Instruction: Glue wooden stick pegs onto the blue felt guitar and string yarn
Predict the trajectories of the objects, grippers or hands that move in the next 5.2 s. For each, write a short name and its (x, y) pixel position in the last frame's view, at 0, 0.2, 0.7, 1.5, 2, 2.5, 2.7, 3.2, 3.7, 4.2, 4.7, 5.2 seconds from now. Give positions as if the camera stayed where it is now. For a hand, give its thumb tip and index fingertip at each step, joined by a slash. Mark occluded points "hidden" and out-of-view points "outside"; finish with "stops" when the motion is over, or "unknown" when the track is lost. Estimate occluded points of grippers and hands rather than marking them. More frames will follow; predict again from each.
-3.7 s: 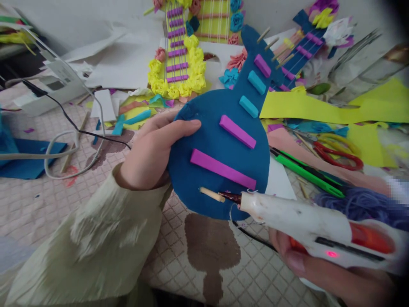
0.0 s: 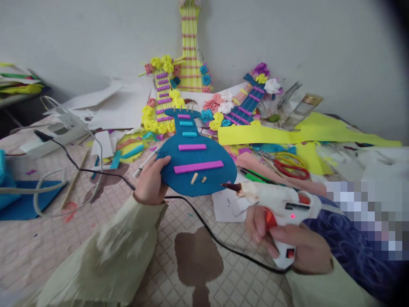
blue felt guitar with purple and teal bars: (193, 153) (198, 153) (205, 155) stops
white hot glue gun: (281, 207) (327, 203) (303, 231) (162, 174) (153, 164) (146, 165) (118, 185) stops
red and yellow handled scissors: (286, 164) (286, 164) (286, 164) (286, 164) (286, 164) (286, 164) (286, 164) (286, 164) (286, 164) (284, 163) (281, 161) (304, 160)
left hand: (171, 157)/(171, 151) (177, 157)/(179, 150) (192, 157)/(188, 150) (144, 274)/(157, 267) (127, 277)/(141, 266) (134, 278)/(147, 268) (130, 268)/(142, 255) (145, 247)/(155, 236) (225, 243)/(228, 234) (220, 295)/(230, 296) outside outside
right hand: (273, 229)/(264, 236) (308, 216)/(296, 219) (288, 224)/(278, 220) (149, 185)/(153, 189) (148, 168)/(159, 166) (142, 177)/(162, 163) (148, 192)/(161, 173) (297, 232)/(292, 243) (274, 188)/(271, 180) (286, 165)/(287, 161) (285, 164)/(288, 159) (298, 162)/(312, 161)

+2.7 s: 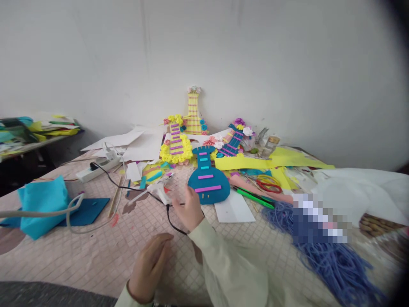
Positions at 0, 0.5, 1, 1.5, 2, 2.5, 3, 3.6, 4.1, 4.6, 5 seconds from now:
red and yellow handled scissors: (265, 182) (265, 182) (265, 182) (264, 182) (263, 182) (277, 179) (293, 164) (282, 250) (273, 245) (265, 228) (303, 175)
left hand: (169, 245)/(173, 241) (179, 228)/(182, 226) (224, 212)/(226, 214) (225, 249)/(231, 256) (218, 285)/(226, 293) (216, 283)/(225, 291) (243, 260)/(250, 257) (296, 294)/(262, 230) (284, 276)/(256, 232) (290, 281)/(259, 218) (201, 172)/(199, 166)
right hand: (176, 199)/(182, 188) (263, 212)/(263, 222) (258, 200)/(256, 194) (265, 183)/(266, 181) (266, 183)/(268, 180) (272, 181)/(282, 180) (287, 166)/(288, 171) (283, 256)/(269, 241) (277, 252)/(286, 236) (259, 224)/(267, 228) (295, 167)/(292, 170)

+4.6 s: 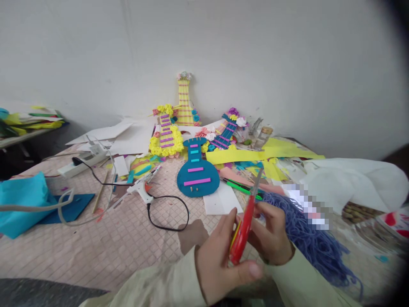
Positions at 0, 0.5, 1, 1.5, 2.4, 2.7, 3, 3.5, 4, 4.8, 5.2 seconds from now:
red and yellow handled scissors: (246, 222) (287, 167) (253, 164) (241, 165) (231, 171) stops
left hand: (262, 276)/(241, 211) (187, 165)/(186, 159) (181, 171)/(180, 169) unknown
right hand: (241, 217)/(249, 221) (279, 160)/(276, 162) (249, 155)/(249, 161) (234, 157)/(233, 164) (224, 165)/(224, 172) (224, 166)/(223, 172) stops

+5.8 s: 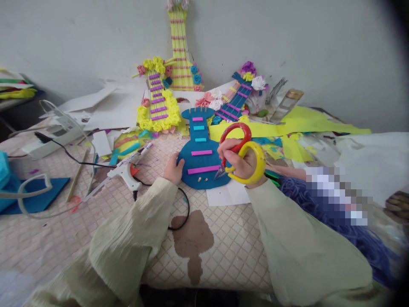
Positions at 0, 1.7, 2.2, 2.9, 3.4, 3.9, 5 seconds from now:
red and yellow handled scissors: (239, 157) hidden (229, 172) (243, 135) (243, 136) (255, 140) (234, 152)
left hand: (183, 160)/(183, 154) (183, 157)/(181, 151) (220, 199)/(221, 190) (176, 151)/(179, 150) (189, 163)/(181, 146) (189, 162)/(186, 149) (190, 165)/(184, 151)

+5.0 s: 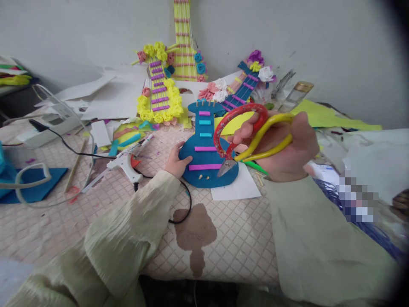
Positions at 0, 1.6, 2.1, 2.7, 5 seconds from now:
red and yellow handled scissors: (246, 140) (242, 147) (239, 147) (239, 148) (282, 151)
right hand: (308, 110)/(260, 123) (296, 126)/(244, 136) (290, 128)/(252, 144) (286, 126)/(245, 138) (297, 153)/(294, 151)

